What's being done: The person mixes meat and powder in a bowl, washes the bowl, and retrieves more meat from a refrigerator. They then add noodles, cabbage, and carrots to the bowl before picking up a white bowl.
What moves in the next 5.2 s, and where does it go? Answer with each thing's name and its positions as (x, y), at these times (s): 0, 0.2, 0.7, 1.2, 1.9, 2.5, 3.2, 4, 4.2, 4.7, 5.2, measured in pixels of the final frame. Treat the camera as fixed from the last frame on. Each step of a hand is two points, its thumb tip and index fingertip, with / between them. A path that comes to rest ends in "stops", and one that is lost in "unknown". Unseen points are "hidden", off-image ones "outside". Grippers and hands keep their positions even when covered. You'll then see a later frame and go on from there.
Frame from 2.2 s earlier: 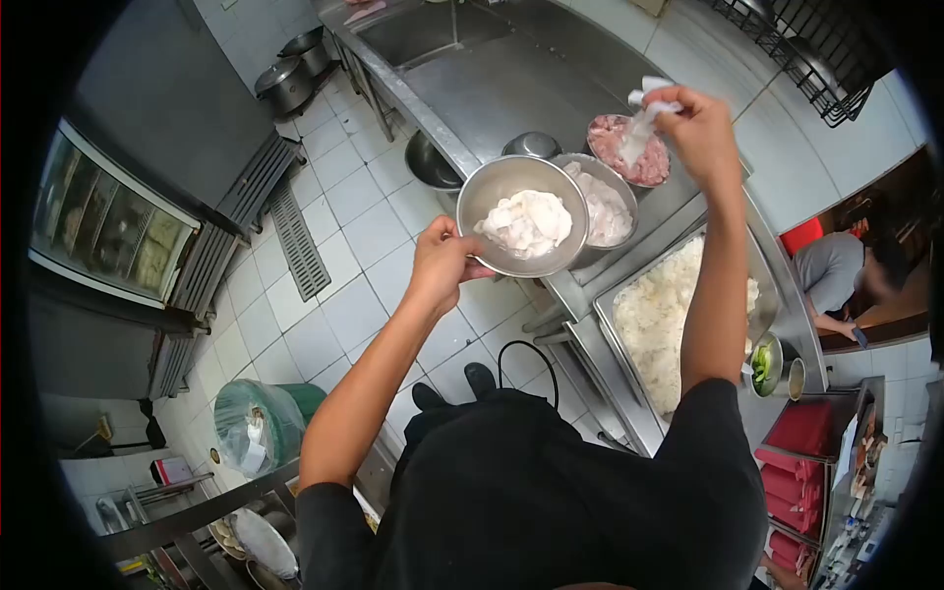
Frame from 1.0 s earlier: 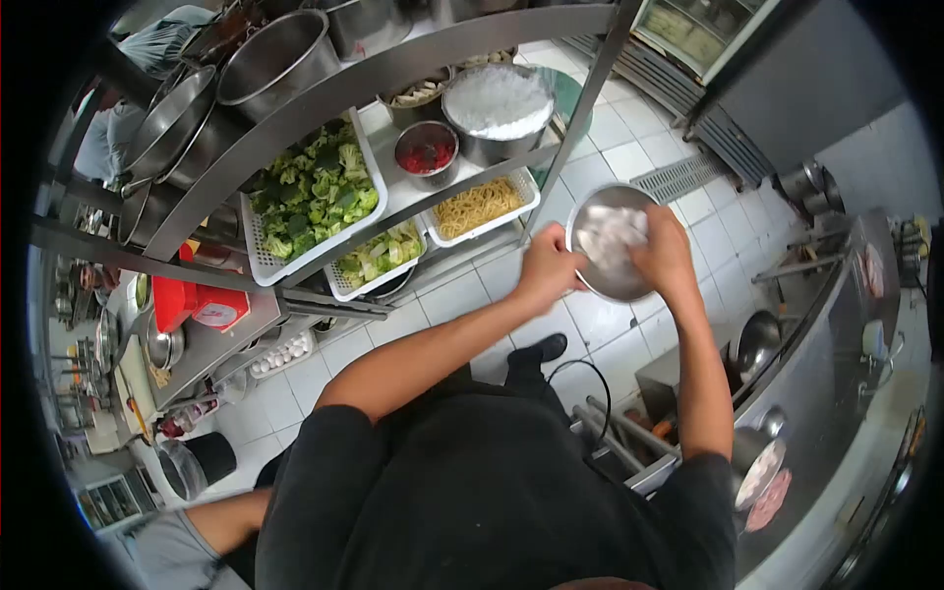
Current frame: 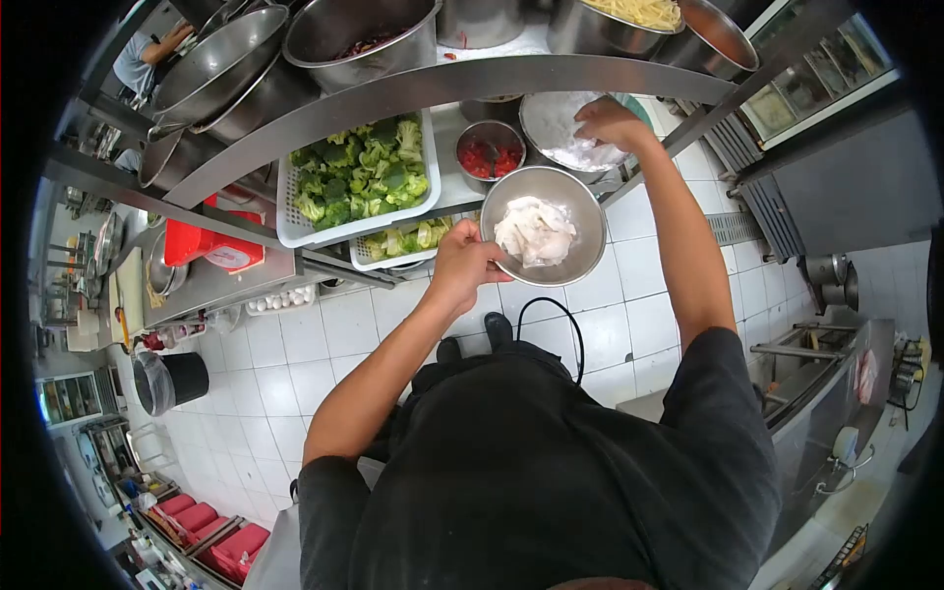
steel mixing bowl: (543, 224) (550, 222) (500, 222) (413, 248) (300, 299) (388, 306) (506, 244) (519, 287) (477, 283) (318, 340) (245, 376)
pale raw meat slices: (535, 232) (543, 229) (487, 208) (404, 242) (299, 287) (372, 299) (499, 252) (517, 275) (469, 269) (319, 337) (251, 375)
left hand: (502, 251)/(484, 242) (508, 246)/(497, 235) (464, 248)/(447, 244) (386, 277)/(369, 275) (290, 317)/(278, 312) (356, 318)/(340, 309) (465, 271)/(453, 262) (487, 297)/(474, 290) (446, 299)/(432, 292) (312, 358)/(301, 354) (246, 389)/(238, 391)
right hand: (577, 137)/(577, 126) (575, 167)/(564, 144) (509, 207)/(490, 177) (432, 229)/(403, 220) (311, 292)/(297, 270) (389, 329)/(377, 302) (567, 143)/(571, 141) (515, 257)/(512, 233) (478, 281)/(469, 247) (347, 362)/(317, 322) (261, 384)/(239, 363)

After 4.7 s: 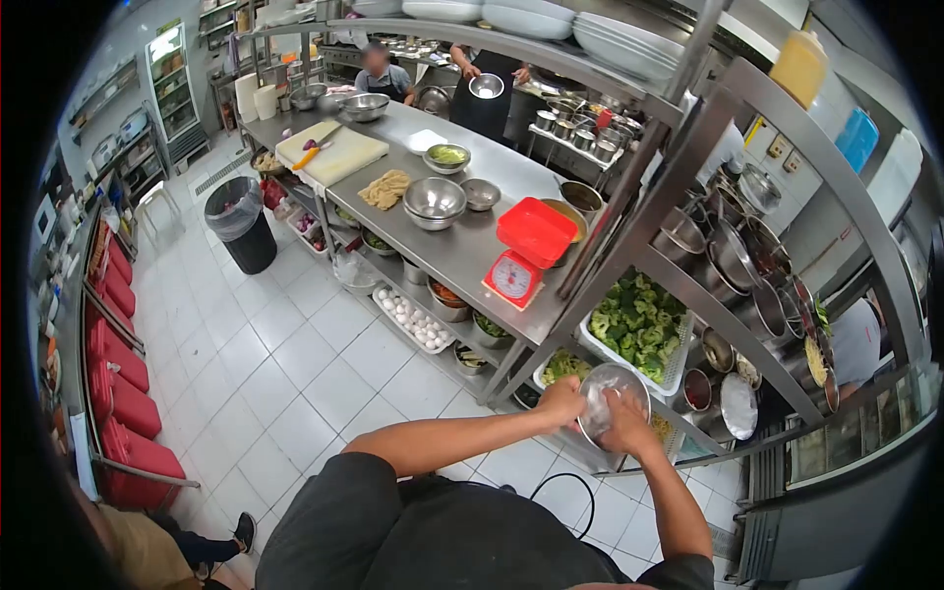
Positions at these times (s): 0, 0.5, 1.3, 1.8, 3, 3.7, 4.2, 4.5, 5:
steel mixing bowl: (612, 406) (526, 367) (536, 371) (554, 387) (637, 421) (713, 503) (719, 488) (723, 479) (706, 468)
pale raw meat slices: (597, 403) (510, 369) (526, 369) (539, 385) (633, 425) (707, 506) (714, 492) (718, 483) (703, 474)
translucent white squeeze bottle: (889, 177) (889, 177) (889, 177) (889, 177) (889, 177) (894, 165) (860, 257) (816, 324) (686, 472)
left hand: (584, 409)/(579, 401) (496, 372)/(486, 364) (504, 376)/(494, 367) (523, 387)/(512, 377) (602, 414)/(602, 405) (917, 218)/(901, 140) unknown
right hand: (604, 432)/(607, 395) (512, 383)/(508, 351) (528, 387)/(528, 357) (548, 399)/(555, 361) (673, 432)/(678, 408) (725, 523)/(723, 525) unknown

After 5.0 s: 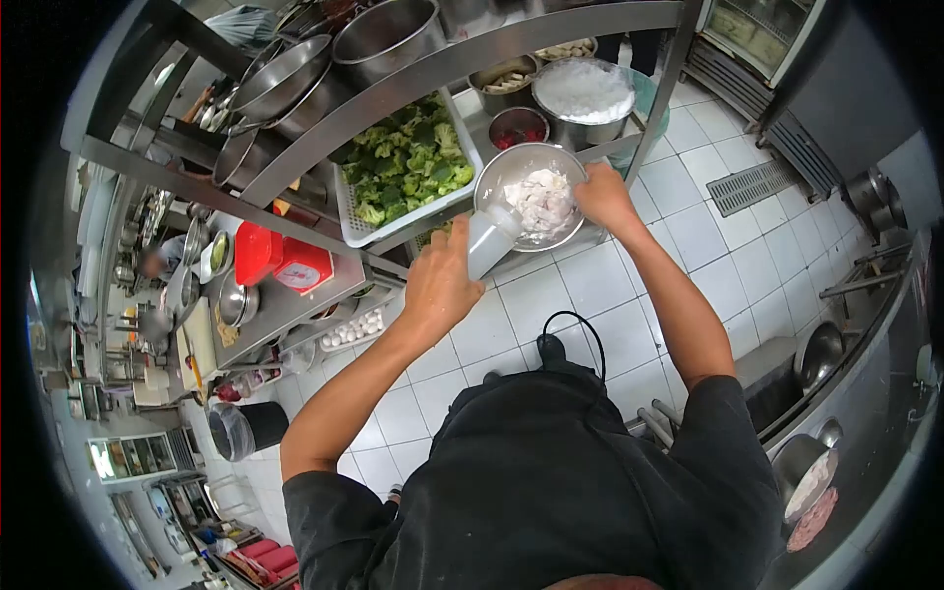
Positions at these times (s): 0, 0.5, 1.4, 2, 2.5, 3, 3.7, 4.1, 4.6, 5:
steel mixing bowl: (533, 196) (525, 197) (575, 193) (612, 191) (408, 279) (328, 374) (279, 384) (273, 390) (256, 414) (232, 408)
pale raw meat slices: (538, 204) (532, 204) (574, 203) (605, 203) (404, 287) (340, 357) (290, 371) (288, 394) (259, 414) (237, 413)
left hand: (471, 286)/(457, 220) (475, 267)/(447, 208) unknown

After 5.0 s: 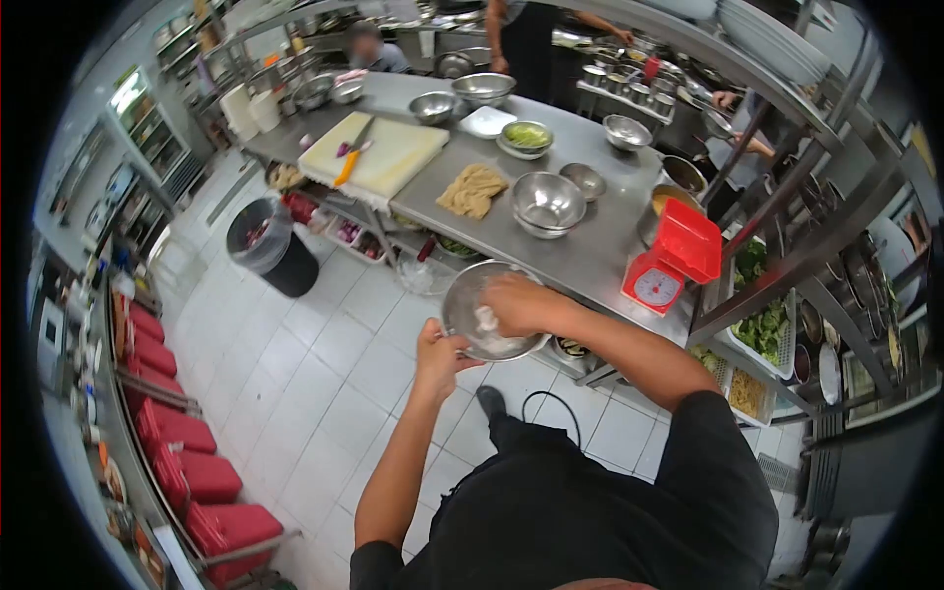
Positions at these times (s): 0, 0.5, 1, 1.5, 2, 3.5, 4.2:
steel mixing bowl: (496, 310) (411, 228) (352, 222) (348, 188) (364, 175) (397, 159) (423, 153)
pale raw meat slices: (487, 317) (397, 226) (341, 230) (346, 202) (354, 174) (403, 168) (420, 152)
left hand: (467, 340)/(456, 327) (380, 245)/(374, 235) (303, 229)/(301, 220) (301, 190)/(299, 183) (314, 168)/(313, 163) (348, 146)/(346, 141) (373, 138)/(368, 133)
right hand: (504, 325)/(489, 315) (400, 221)/(388, 197) (329, 220)/(328, 205) (330, 190)/(331, 171) (335, 141)/(330, 141) (384, 145)/(387, 131) (394, 124)/(396, 116)

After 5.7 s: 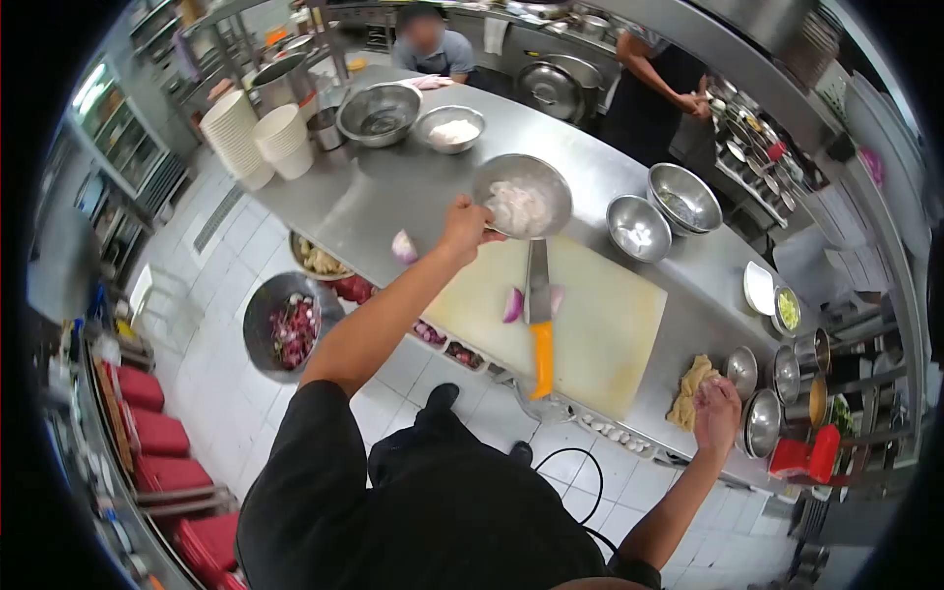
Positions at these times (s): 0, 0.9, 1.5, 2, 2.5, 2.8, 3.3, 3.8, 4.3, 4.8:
steel mixing bowl: (521, 196) (455, 190) (462, 196) (459, 189) (440, 151) (446, 158) stops
pale raw meat slices: (518, 206) (452, 195) (460, 202) (456, 197) (441, 155) (445, 163) stops
small steel bowl with white food: (451, 130) (451, 130) (462, 116) (446, 101) stops
left hand: (491, 215)/(481, 207) (417, 179)/(408, 185) (448, 128)/(450, 127) (427, 168)/(427, 165) (413, 152)/(408, 158) (424, 153)/(419, 159) (727, 395)/(724, 392) (740, 463)/(737, 455) (710, 453)/(703, 450) (724, 466)/(714, 463)
right hand: (708, 386)/(713, 381) (642, 326)/(645, 322) (638, 383)/(640, 382) (657, 414)/(659, 415) (669, 469)/(667, 470) (679, 536)/(683, 535) outside outside outside outside

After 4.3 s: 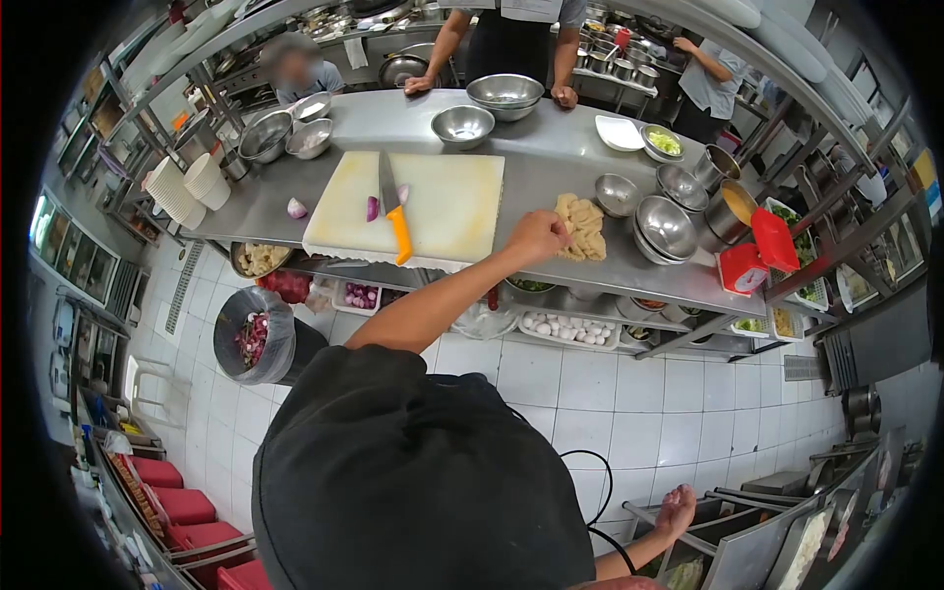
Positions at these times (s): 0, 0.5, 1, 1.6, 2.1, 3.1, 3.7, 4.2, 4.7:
left hand: (567, 238)/(559, 239) (593, 247)/(579, 247) (589, 243)/(575, 243) (605, 239)/(597, 237) (684, 239)/(676, 237) (883, 433)/(883, 433) unknown
right hand: (687, 490)/(687, 489) (674, 517)/(673, 519) (673, 513)/(672, 514) (673, 516)/(670, 516) (697, 507)/(697, 506) (827, 487)/(824, 488) (860, 496)/(858, 497) (849, 535)/(848, 538) (852, 533)/(852, 534)

